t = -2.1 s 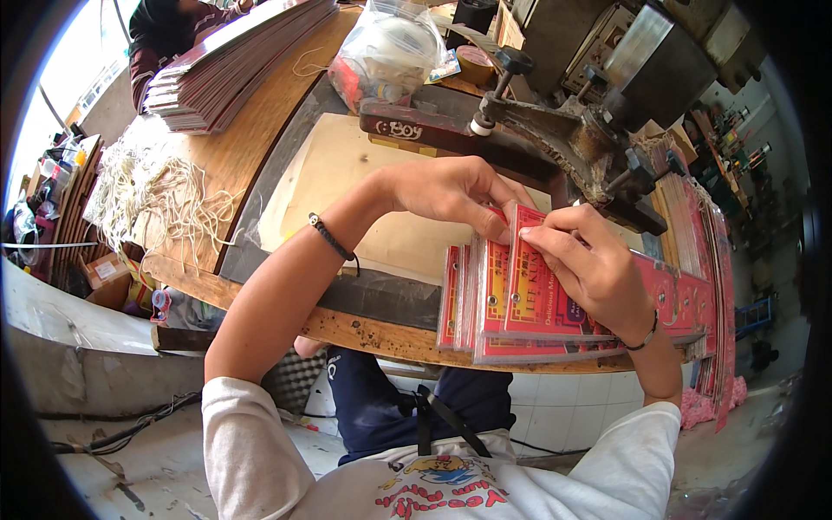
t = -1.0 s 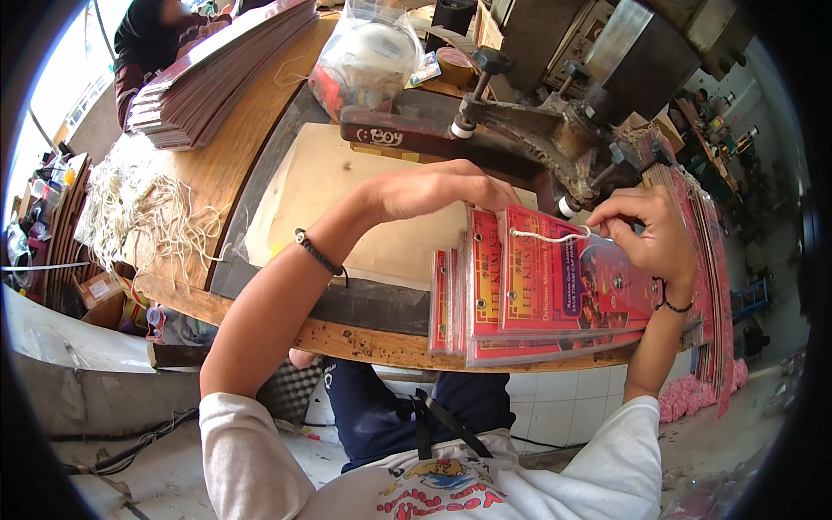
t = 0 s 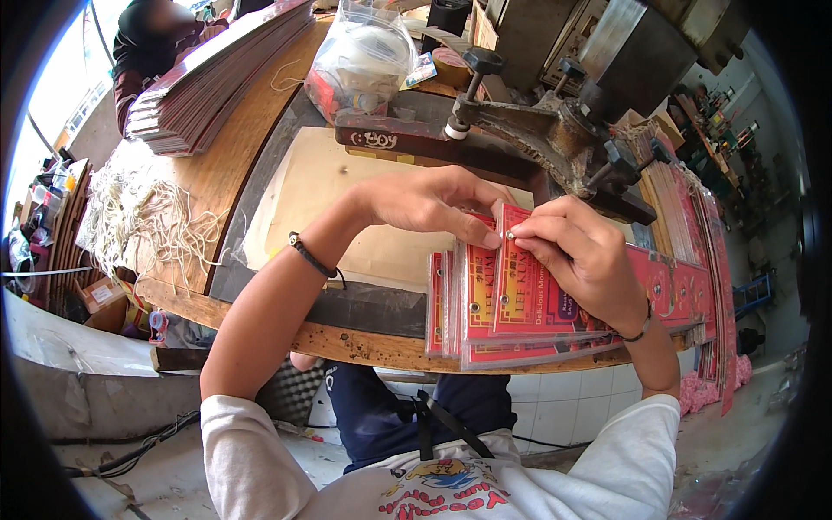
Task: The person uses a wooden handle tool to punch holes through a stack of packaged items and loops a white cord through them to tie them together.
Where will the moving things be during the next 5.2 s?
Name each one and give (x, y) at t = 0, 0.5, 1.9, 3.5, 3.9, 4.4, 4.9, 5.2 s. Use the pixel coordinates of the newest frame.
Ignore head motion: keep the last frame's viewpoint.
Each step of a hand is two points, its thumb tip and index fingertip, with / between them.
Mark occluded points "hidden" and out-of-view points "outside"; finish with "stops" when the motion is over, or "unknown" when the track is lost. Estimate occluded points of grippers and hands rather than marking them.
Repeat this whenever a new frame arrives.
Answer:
red laminated hanging strip with eyelets: (553, 292) (545, 281) (583, 248) (569, 290) (572, 292) (570, 291) (570, 279) (572, 282)
white cord: (511, 235) hidden hidden (535, 231) (540, 229) (538, 232) hidden hidden
left hand: (495, 246)/(505, 245) (506, 237)/(507, 241) (529, 231)/(535, 224) (525, 230)/(520, 237) (524, 246)/(520, 242) (526, 248)/(523, 241) (525, 249)/(516, 244) (529, 243)/(517, 242)
right hand: (528, 247)/(524, 230) (519, 322)/(518, 241) (596, 311)/(549, 201) (550, 236)/(548, 224) (556, 240)/(550, 230) (554, 242)/(548, 230) (541, 281)/(546, 235) (538, 347)/(547, 229)

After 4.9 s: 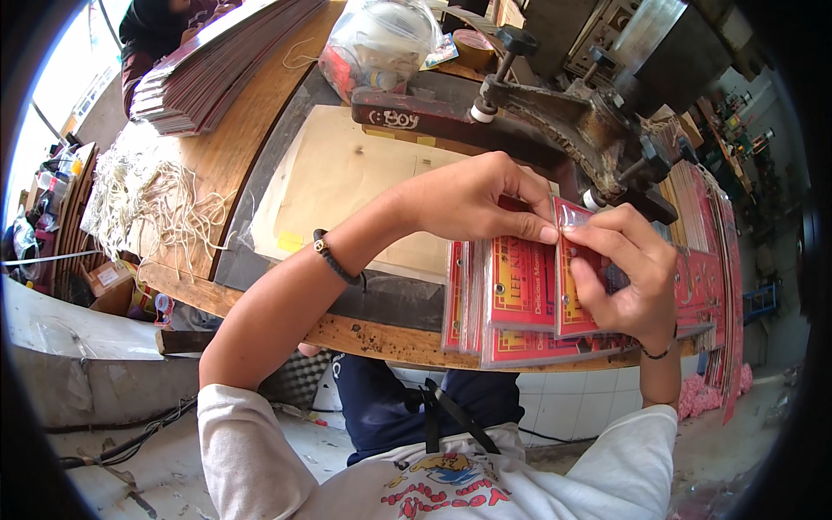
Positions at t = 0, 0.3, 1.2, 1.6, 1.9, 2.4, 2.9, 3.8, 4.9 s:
red laminated hanging strip with eyelets: (598, 279) (600, 283) (627, 220) (630, 222) (634, 238) (623, 223) (627, 218) (626, 201) (623, 201)
left hand: (554, 244)/(543, 238) (558, 238)/(545, 235) (558, 206)/(557, 203) (564, 205)/(575, 205) (569, 220)/(580, 218) (560, 206)/(558, 210) (566, 213)/(555, 215) (560, 205)/(564, 201) (577, 201)/(572, 205)
right hand: (568, 279)/(577, 231) (560, 349)/(579, 225) (651, 236)/(595, 193) (644, 229)/(591, 197) (649, 243)/(593, 209) (639, 183)/(613, 184) (641, 171)/(637, 175) (636, 147)/(636, 114) (639, 148)/(639, 108)

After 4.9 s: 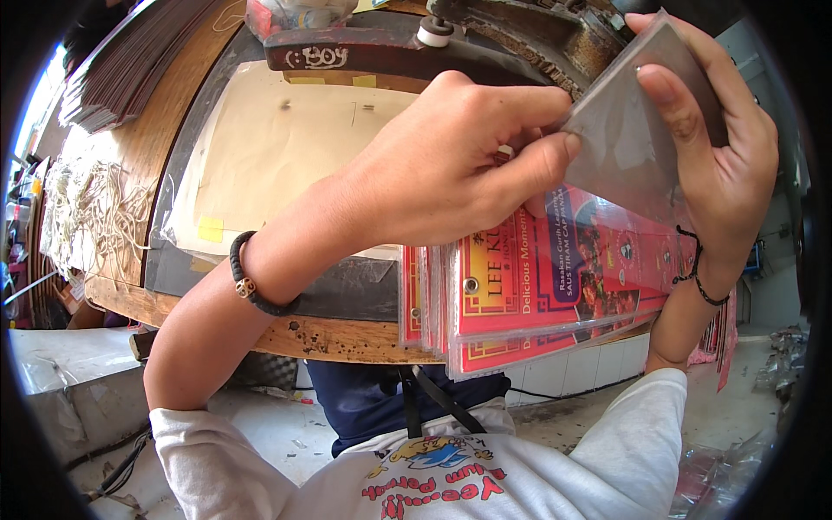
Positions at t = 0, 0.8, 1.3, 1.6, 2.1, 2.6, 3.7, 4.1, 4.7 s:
red laminated hanging strip with eyelets: (634, 146) (632, 152) (625, 150) (626, 150) (629, 164) (625, 223) (579, 226) (654, 228) (619, 265)
white cord: hidden hidden hidden hidden hidden (643, 199) (574, 236) (518, 266) (595, 230)
left hand: (573, 143)/(562, 150) (553, 155)/(561, 149) (537, 166)/(562, 145) (556, 164)/(562, 148) (545, 136)/(555, 168) (548, 174)/(572, 149) (467, 226)/(498, 178) (470, 284)/(508, 185) (472, 287)/(487, 269)
right hand: (655, 77)/(647, 29) (651, 81)/(647, 35) (645, 84)/(643, 39) (646, 83)/(643, 36) (656, 114)/(655, 70) (552, 332)/(547, 271) (573, 249)/(602, 226) (535, 280)/(548, 258) (608, 326)/(632, 216)

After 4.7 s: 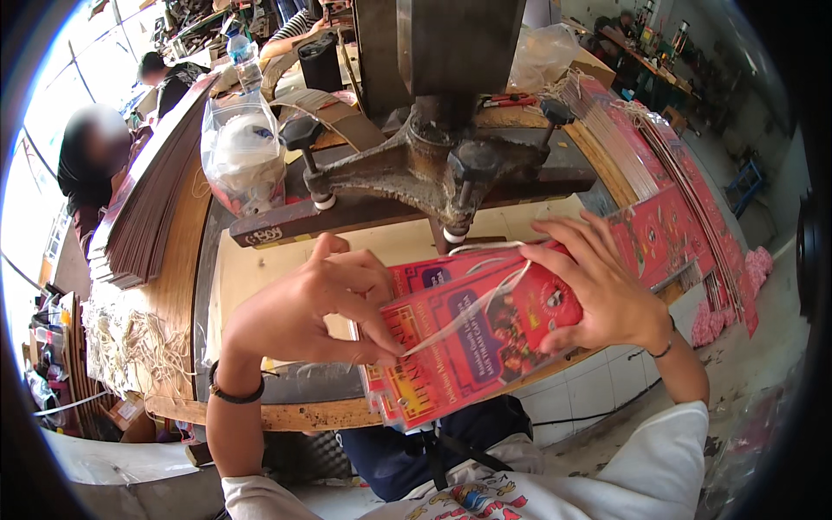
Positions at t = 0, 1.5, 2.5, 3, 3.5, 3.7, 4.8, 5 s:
red laminated hanging strip with eyelets: (514, 312) (492, 308) (457, 275) (471, 334) (454, 323) (447, 334) (456, 336) (449, 344)
white cord: (494, 289) (494, 281) (484, 302) (479, 314) (474, 339) (466, 365) (485, 365) (485, 370)
awl with wooden handle: hidden hidden (616, 151) (564, 268) (477, 263) (468, 294) (458, 292) (456, 314)
left hand: (386, 365)/(392, 351) (387, 308)/(396, 293) (390, 293)/(412, 290) (389, 314)/(420, 296) (395, 322)/(417, 289) (392, 330)/(413, 295) (390, 348)/(406, 289) (394, 346)/(403, 286)
right hand: (537, 359)/(526, 262) (506, 247)/(497, 240) (630, 130)/(618, 124) (564, 271)/(583, 226) (447, 338)/(438, 280) (439, 353)/(427, 305) (434, 366)/(412, 307) (436, 378)/(409, 313)

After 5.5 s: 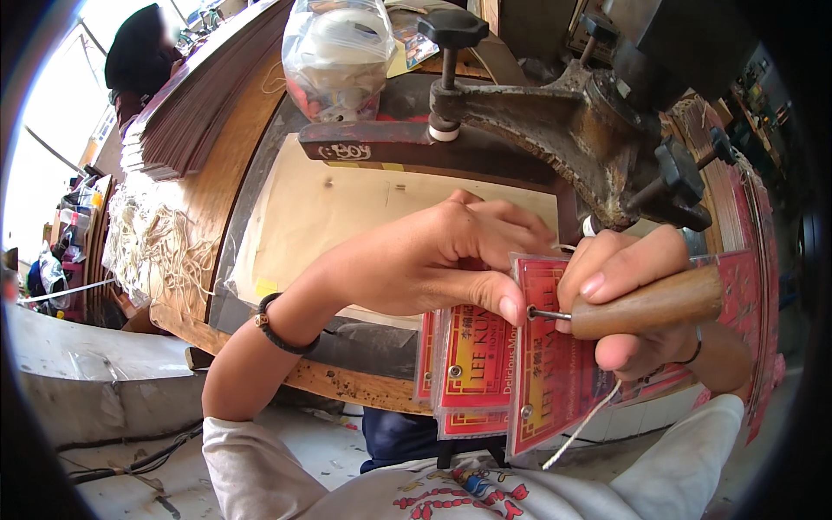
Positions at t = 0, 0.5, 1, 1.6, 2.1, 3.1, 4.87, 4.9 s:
red laminated hanging strip with eyelets: (578, 354) (561, 363) (554, 355) (556, 355) (565, 346) (567, 353) (562, 361) (562, 361)
awl with wooden handle: (634, 305) (604, 331) (595, 333) (584, 306) (612, 279) (613, 293) (603, 356) (603, 356)
left hand: (516, 342)/(532, 291) (485, 358)/(512, 331) (489, 325)/(504, 330) (488, 330)/(500, 323) (491, 338)/(506, 326) (488, 339)/(501, 328) (484, 335)/(495, 318) (485, 334)/(495, 318)
right hand: (570, 380)/(574, 318) (544, 397)/(551, 316) (533, 392)/(532, 321) (537, 375)/(529, 300) (614, 329)/(576, 252) (597, 332)/(560, 281) (547, 414)/(551, 329) (544, 414)/(549, 328)

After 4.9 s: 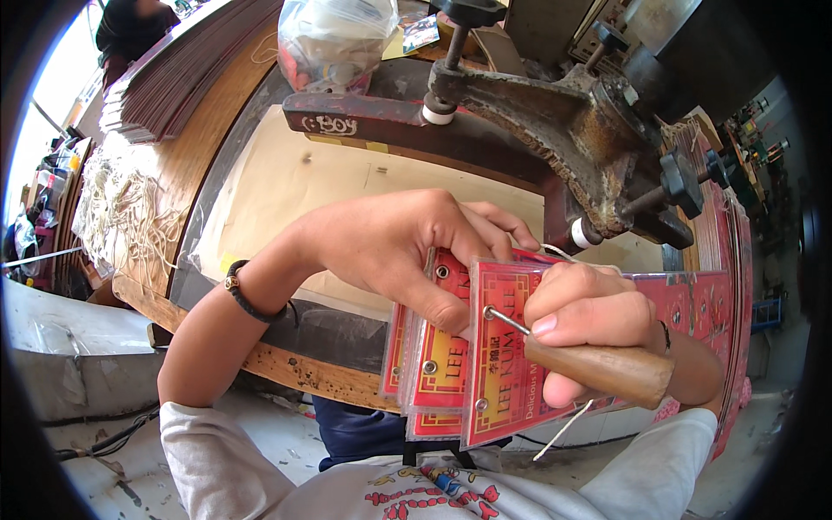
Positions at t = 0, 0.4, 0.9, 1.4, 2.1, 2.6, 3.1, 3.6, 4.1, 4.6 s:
red laminated hanging strip with eyelets: (539, 364) (532, 360) (548, 347) (536, 356) (533, 355) (534, 352) (533, 362) (553, 351) stops
white cord: (572, 420) (574, 414) (580, 408) (577, 408) (575, 409) (576, 406) (578, 412) (588, 412) stops
awl with wooden handle: (589, 361) (582, 356) (602, 289) (567, 297) (574, 302) (592, 305) (562, 303) (596, 290) (607, 296) (615, 292)
left hand: (459, 331)/(471, 315) (462, 329)/(468, 311) (462, 330)/(461, 313) (463, 327)/(462, 309) (466, 330)/(469, 312) (467, 330)/(472, 314) (465, 332)/(463, 315) (452, 326)/(485, 314) (452, 327)/(481, 313) (457, 322)/(491, 311)
right hand: (523, 420)/(535, 329) (514, 407)/(526, 317) (558, 348)/(538, 283) (517, 354)/(511, 294) (519, 368)/(513, 299) (518, 378)/(511, 335) (519, 390)/(523, 290) (539, 347)/(545, 297) (557, 342)/(552, 303) (561, 342)/(538, 308)

